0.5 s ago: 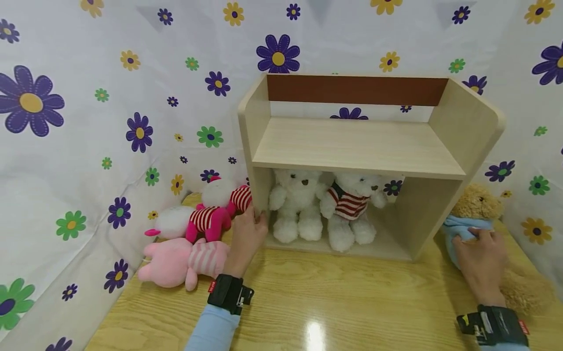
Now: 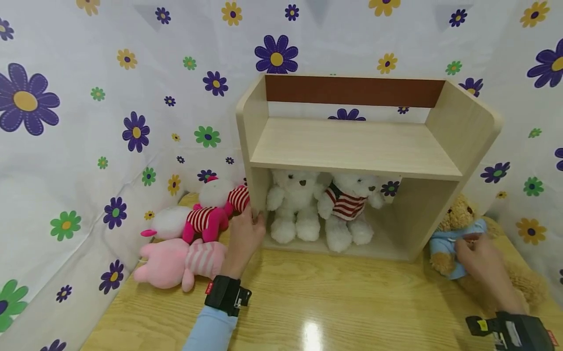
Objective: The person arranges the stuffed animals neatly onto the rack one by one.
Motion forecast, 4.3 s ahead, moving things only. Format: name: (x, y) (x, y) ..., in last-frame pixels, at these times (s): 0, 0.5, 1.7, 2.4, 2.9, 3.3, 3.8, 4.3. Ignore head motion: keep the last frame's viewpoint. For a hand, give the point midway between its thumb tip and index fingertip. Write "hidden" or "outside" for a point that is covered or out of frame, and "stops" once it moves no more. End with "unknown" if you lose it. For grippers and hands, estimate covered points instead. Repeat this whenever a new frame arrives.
brown teddy bear in blue hoodie: (471, 246) hidden (467, 251) (466, 250) (467, 250) (469, 248) (478, 248) (485, 247)

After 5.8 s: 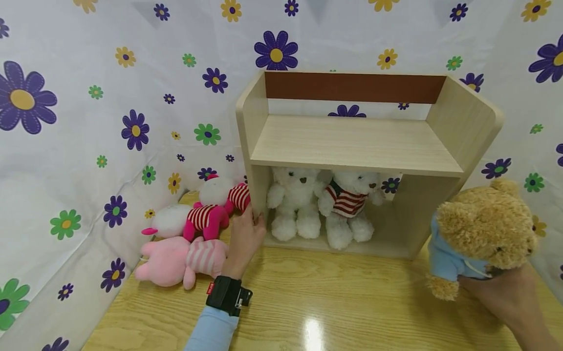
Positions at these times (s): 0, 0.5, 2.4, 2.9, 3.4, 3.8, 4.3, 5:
brown teddy bear in blue hoodie: (476, 247) (456, 249) (395, 218) (393, 212) (390, 211) (386, 209) (392, 209) (379, 205)
right hand: (452, 246) (431, 252) (379, 213) (382, 213) (379, 212) (374, 210) (383, 211) (374, 196)

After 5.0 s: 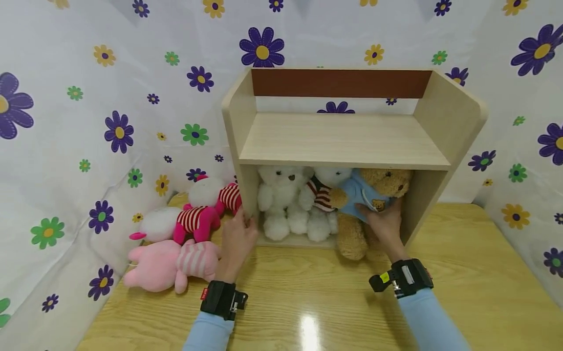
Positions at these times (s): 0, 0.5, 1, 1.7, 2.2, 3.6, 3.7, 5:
left hand: (246, 213) (246, 214) (247, 212) (246, 208) (247, 210) (245, 209) (238, 213) (171, 255)
right hand: (364, 192) (368, 193) (364, 195) (341, 235) (349, 227) (357, 216) (368, 217) (405, 203)

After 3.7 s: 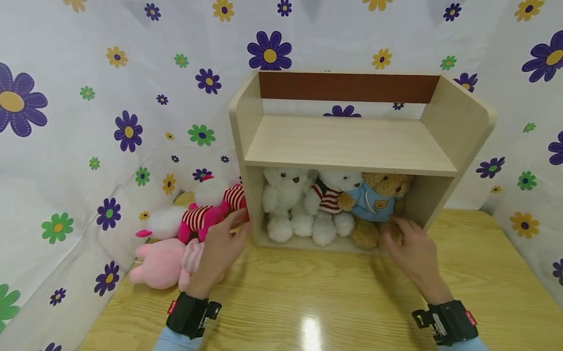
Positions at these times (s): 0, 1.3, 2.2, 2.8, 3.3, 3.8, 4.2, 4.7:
light pink big-eyed plush frog: (174, 263) (178, 265) (177, 272) (165, 240) (181, 246) (195, 261) (208, 268) (208, 259)
left hand: (242, 214) (176, 254) (169, 260) (147, 245) (173, 248) (184, 260) (193, 274) (188, 271)
right hand: (373, 221) (411, 208) stops

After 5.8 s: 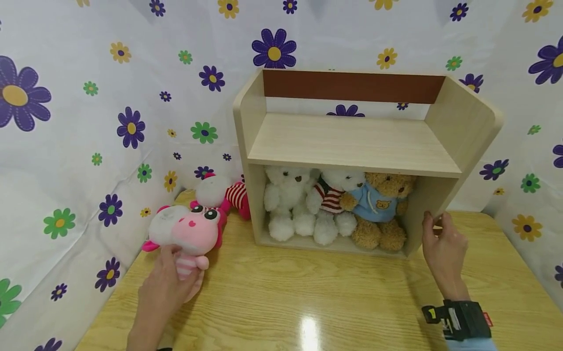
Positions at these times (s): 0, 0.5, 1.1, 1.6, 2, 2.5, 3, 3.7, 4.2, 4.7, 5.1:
light pink big-eyed plush frog: (194, 244) (193, 244) (189, 244) (180, 229) (194, 224) (232, 227) (263, 227) (290, 214) (299, 196) (300, 150) (297, 109)
left hand: (185, 253) (183, 247) (180, 244) (178, 246) (194, 245) (222, 254) (246, 253) (273, 241) (284, 226) (293, 190) (293, 152)

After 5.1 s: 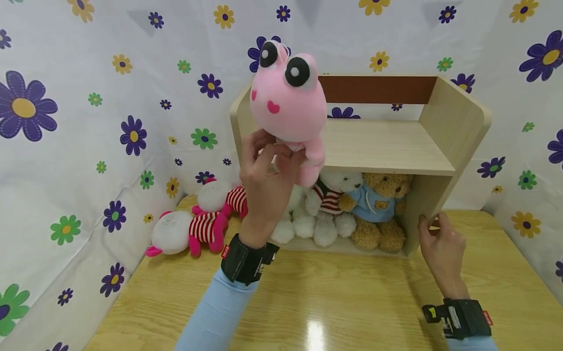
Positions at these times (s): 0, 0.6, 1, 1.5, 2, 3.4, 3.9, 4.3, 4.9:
light pink big-eyed plush frog: (290, 113) (289, 86) (287, 84) (284, 88) (289, 89) (287, 84) stops
left hand: (288, 155) (291, 121) (286, 111) (285, 124) (293, 127) (291, 123) (295, 131) (315, 139) (342, 195)

